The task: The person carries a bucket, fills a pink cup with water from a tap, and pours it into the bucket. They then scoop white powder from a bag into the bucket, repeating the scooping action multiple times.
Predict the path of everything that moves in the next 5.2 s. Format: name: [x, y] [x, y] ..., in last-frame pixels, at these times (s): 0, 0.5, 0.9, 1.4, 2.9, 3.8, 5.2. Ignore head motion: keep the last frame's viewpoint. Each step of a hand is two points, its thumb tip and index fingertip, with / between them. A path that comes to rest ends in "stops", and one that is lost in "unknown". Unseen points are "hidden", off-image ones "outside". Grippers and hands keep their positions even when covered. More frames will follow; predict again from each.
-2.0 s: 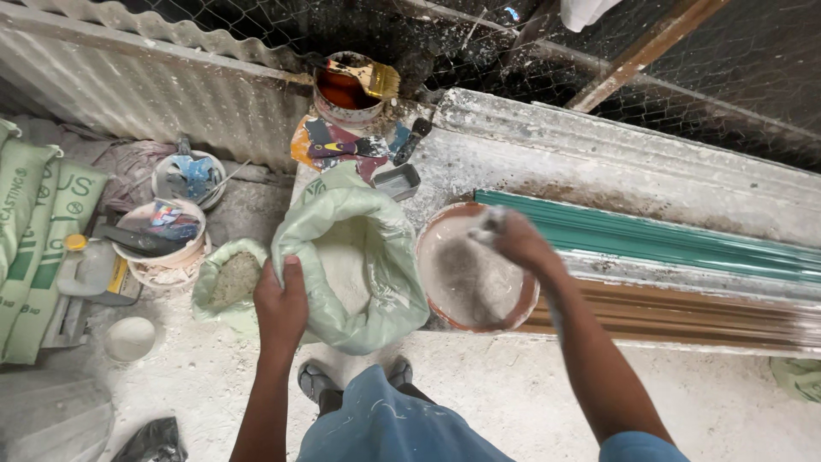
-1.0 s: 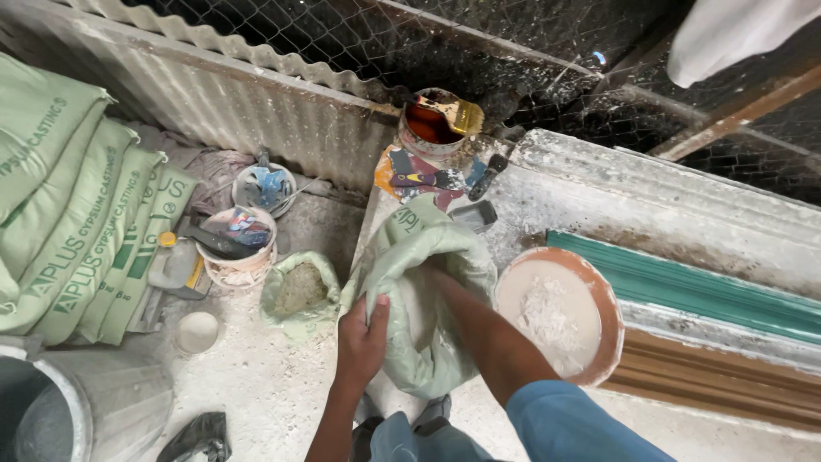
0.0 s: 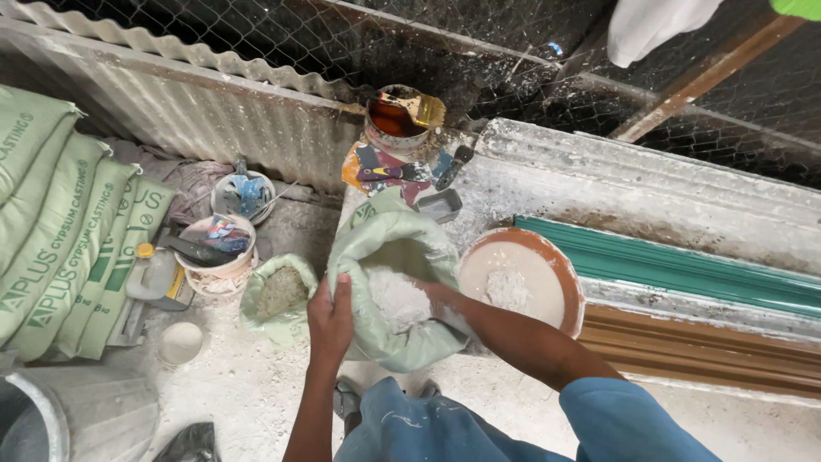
left hand: [344, 278]/[349, 275] [335, 278]/[340, 272] [334, 279]/[338, 269] [334, 280]/[343, 279] [330, 276]/[336, 279] [344, 259]/[349, 255] [331, 265]/[334, 264]
right hand: [382, 280]/[365, 297] [528, 258]/[500, 256] [528, 269]/[519, 271] [512, 269]/[501, 253] [369, 305]/[361, 297] [382, 319]/[376, 315] [543, 275]/[534, 269]

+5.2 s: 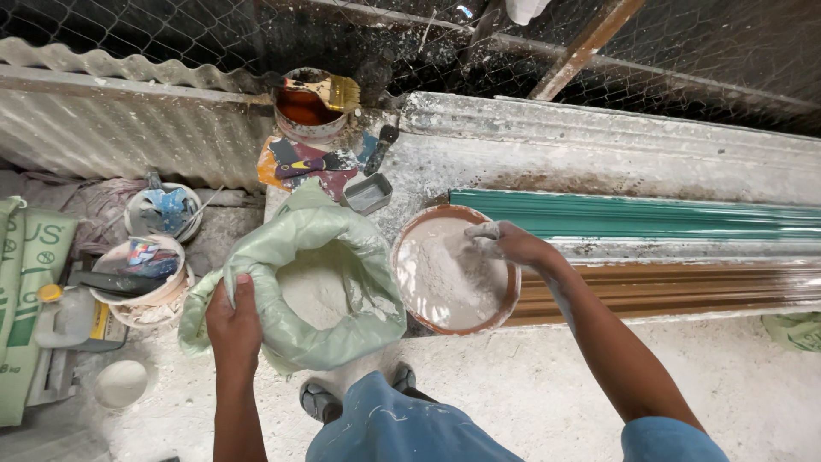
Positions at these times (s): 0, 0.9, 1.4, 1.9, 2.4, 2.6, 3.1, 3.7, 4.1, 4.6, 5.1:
left hand: [244, 275]/[251, 272] [263, 294]/[274, 289] [260, 294]/[271, 289] [267, 284]/[278, 282] [267, 287]/[279, 290] [265, 294]/[277, 296] [248, 296]/[256, 287] [247, 298]/[252, 288] [252, 304]/[257, 295] [253, 301]/[267, 292] [262, 300]/[277, 302]
right hand: [475, 244]/[467, 239] [312, 302]/[304, 289] [306, 276]/[303, 269] [311, 326]/[306, 318] [328, 311]/[324, 322] [339, 284]/[327, 298] [471, 237]/[456, 245] [462, 249]/[453, 249] [478, 280]/[450, 285] [308, 285]/[299, 276] [332, 221]/[333, 208]

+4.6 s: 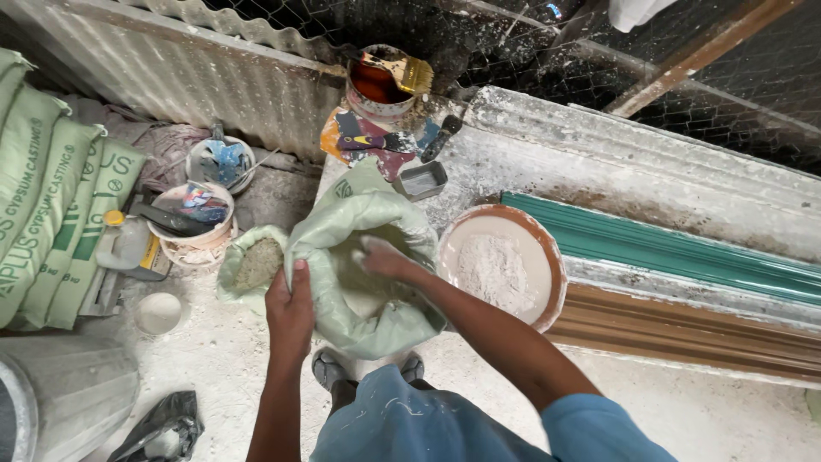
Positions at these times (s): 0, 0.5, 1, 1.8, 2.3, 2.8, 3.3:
left hand: [299, 262]/[312, 257] [309, 263]/[321, 268] [313, 254]/[320, 248] [322, 253]/[334, 248] [313, 251]/[320, 246] [306, 254]/[311, 245] [310, 260]/[318, 253]
right hand: [348, 258]/[340, 248] [379, 200]/[382, 188] [339, 250]/[341, 238] [372, 262]/[369, 266] [511, 242]/[505, 244] [521, 253]/[516, 252] [499, 272]/[489, 272]

